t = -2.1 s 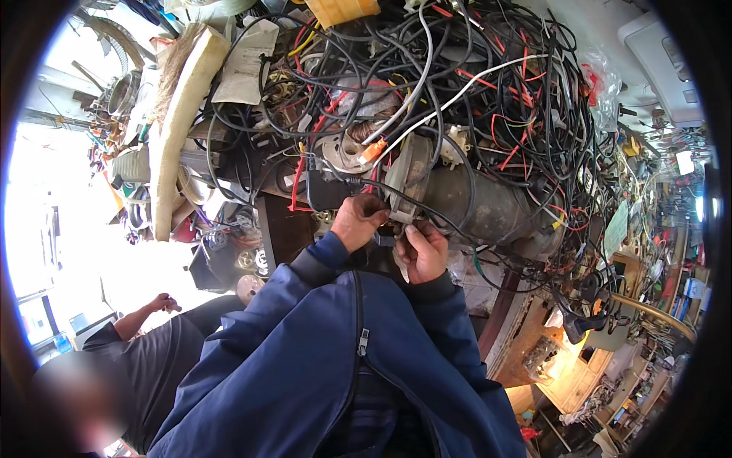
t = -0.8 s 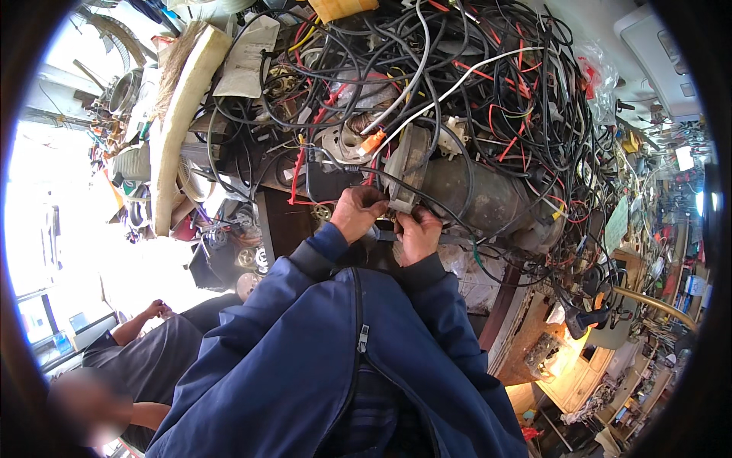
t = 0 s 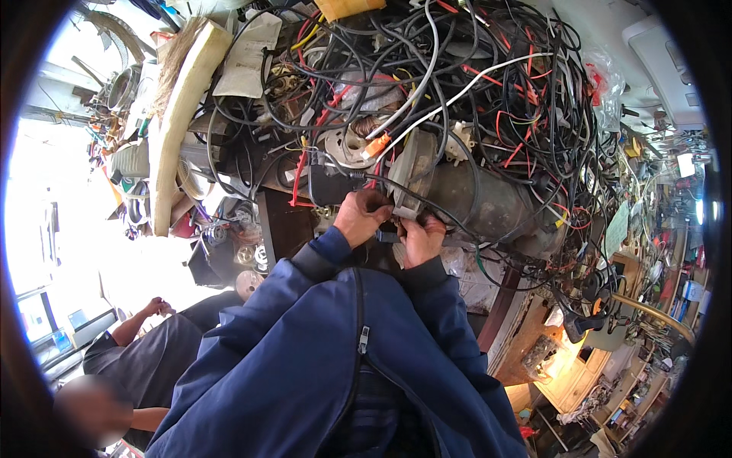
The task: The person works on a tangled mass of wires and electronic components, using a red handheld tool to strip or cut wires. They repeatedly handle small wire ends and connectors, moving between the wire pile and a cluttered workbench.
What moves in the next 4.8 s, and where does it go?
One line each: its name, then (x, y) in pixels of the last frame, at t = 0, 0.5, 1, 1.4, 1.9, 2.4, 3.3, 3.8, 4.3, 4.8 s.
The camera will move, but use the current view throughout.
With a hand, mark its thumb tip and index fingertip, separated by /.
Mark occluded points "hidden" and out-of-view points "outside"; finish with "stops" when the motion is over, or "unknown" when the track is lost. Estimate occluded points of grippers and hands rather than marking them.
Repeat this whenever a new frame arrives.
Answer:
right hand: (403, 215)/(404, 216) (405, 219)/(405, 216) (407, 216)/(406, 218) (406, 218)/(405, 214) (406, 220)/(405, 217) (405, 220)/(405, 217) (421, 241)/(414, 240) (409, 250)/(408, 244) (417, 252)/(418, 246) (416, 247)/(419, 241)

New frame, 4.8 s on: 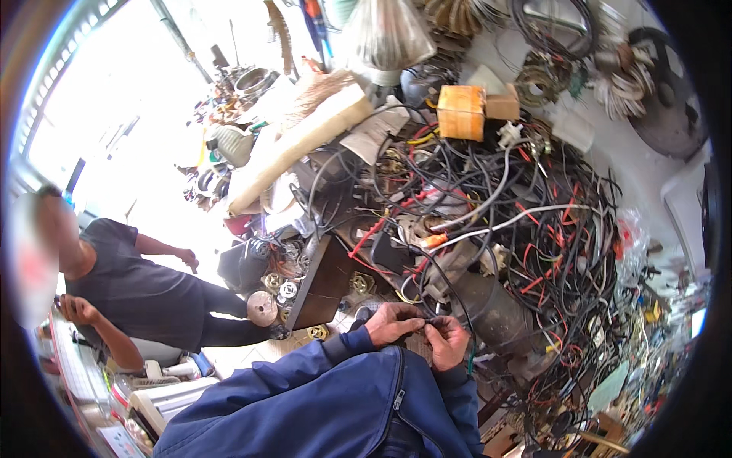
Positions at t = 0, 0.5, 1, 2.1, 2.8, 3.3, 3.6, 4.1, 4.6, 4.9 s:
small carbon brush with spring: (428, 323) (417, 304) (429, 314) (425, 308) hidden hidden hidden hidden hidden hidden
left hand: (420, 323)/(421, 319) (405, 302)/(411, 298) (409, 304)/(412, 302) (419, 293)/(422, 290) stops
right hand: (428, 326)/(432, 323) (423, 311)/(422, 306) (435, 319)/(434, 309) (431, 306)/(429, 306) (430, 299)/(429, 297) (428, 303)/(427, 300) stops

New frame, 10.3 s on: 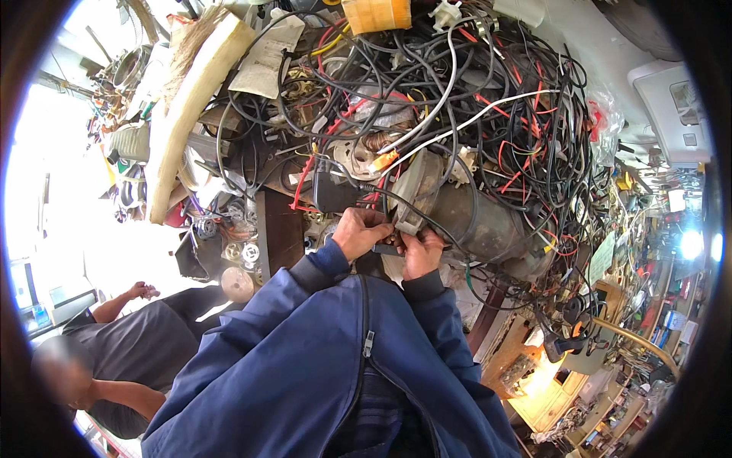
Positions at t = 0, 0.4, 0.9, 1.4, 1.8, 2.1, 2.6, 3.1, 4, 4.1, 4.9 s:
small carbon brush with spring: hidden hidden hidden hidden hidden (394, 240) (396, 241) (427, 264) hidden hidden (404, 291)
small carbon brush with spring: hidden hidden hidden hidden hidden hidden hidden (392, 247) hidden hidden (387, 291)
left hand: (389, 229)/(387, 230) (392, 221)/(390, 221) (391, 224)/(390, 225) (390, 222)/(389, 225) (388, 223)/(388, 225) (389, 223)/(388, 226) (390, 223)/(389, 225) (388, 238)/(390, 240) (408, 293)/(406, 278) (403, 292)/(402, 277) (381, 291)/(388, 276)
right hand: (405, 229)/(403, 225) (404, 228)/(403, 224) (403, 231)/(402, 231) (403, 234)/(401, 231) (403, 234)/(402, 231) (403, 235)/(402, 230) (407, 234)/(405, 237) (438, 258)/(429, 257) (413, 282)/(406, 284) (411, 282)/(406, 283) (414, 288)/(412, 284)

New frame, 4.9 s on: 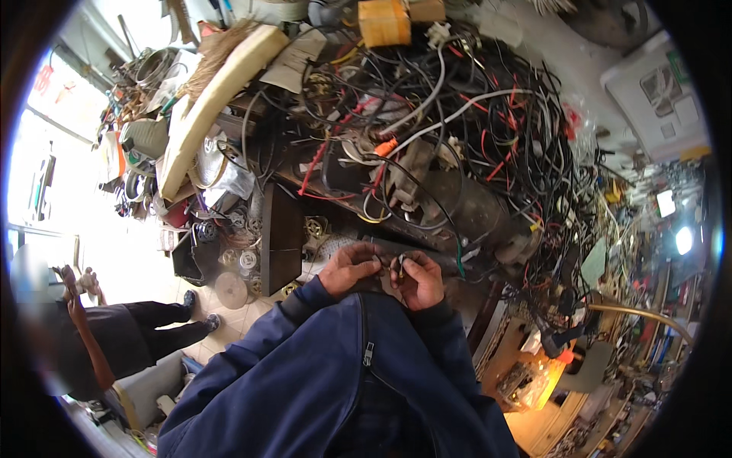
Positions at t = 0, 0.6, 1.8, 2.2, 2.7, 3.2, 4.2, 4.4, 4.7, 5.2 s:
small carbon brush with spring: (399, 266) (410, 241) (397, 239) (401, 288) (428, 389) outside outside (526, 453) (542, 434) (565, 402)
small carbon brush with spring: (382, 267) (403, 242) hidden hidden hidden outside (512, 453) (526, 444) (541, 431) hidden
left hand: (377, 265)/(384, 253) (400, 244)/(403, 234) (388, 239)/(391, 238) (395, 286)/(397, 287) (429, 383)/(429, 382) outside/(438, 456) (515, 452)/(511, 452) (529, 442)/(526, 443) (543, 429)/(541, 430) (562, 398)/(562, 397)
right hand: (408, 262)/(406, 258) (417, 245)/(417, 238) (395, 249)/(405, 240) (401, 297)/(405, 293) (430, 393)/(432, 390) outside outside (527, 454)/(525, 453) (542, 435)/(542, 433) (566, 403)/(566, 401)

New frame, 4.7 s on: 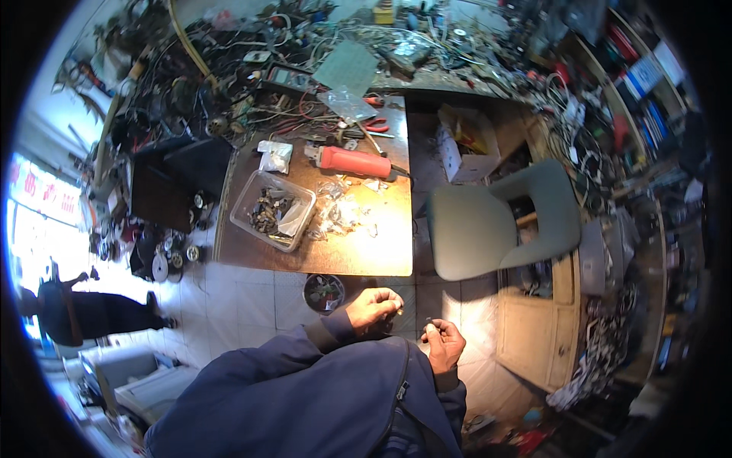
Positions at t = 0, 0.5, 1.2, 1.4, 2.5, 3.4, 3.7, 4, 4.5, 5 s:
small carbon brush with spring: (430, 324) (436, 243) (380, 190) (388, 183) (368, 165) (365, 164) stops
left hand: (399, 304)/(400, 308) (387, 224)/(393, 226) (362, 206)/(358, 200) (368, 202)/(364, 198) (370, 173)/(368, 182) (371, 171)/(373, 187) (372, 173)/(373, 187) (373, 178)/(372, 189) stops
right hand: (431, 327)/(432, 323) (437, 243)/(438, 241) (387, 189)/(383, 188) (393, 182)/(390, 181) (369, 160)/(372, 165) (362, 165)/(366, 159) (361, 164)/(361, 160) (366, 161)/(360, 161) stops

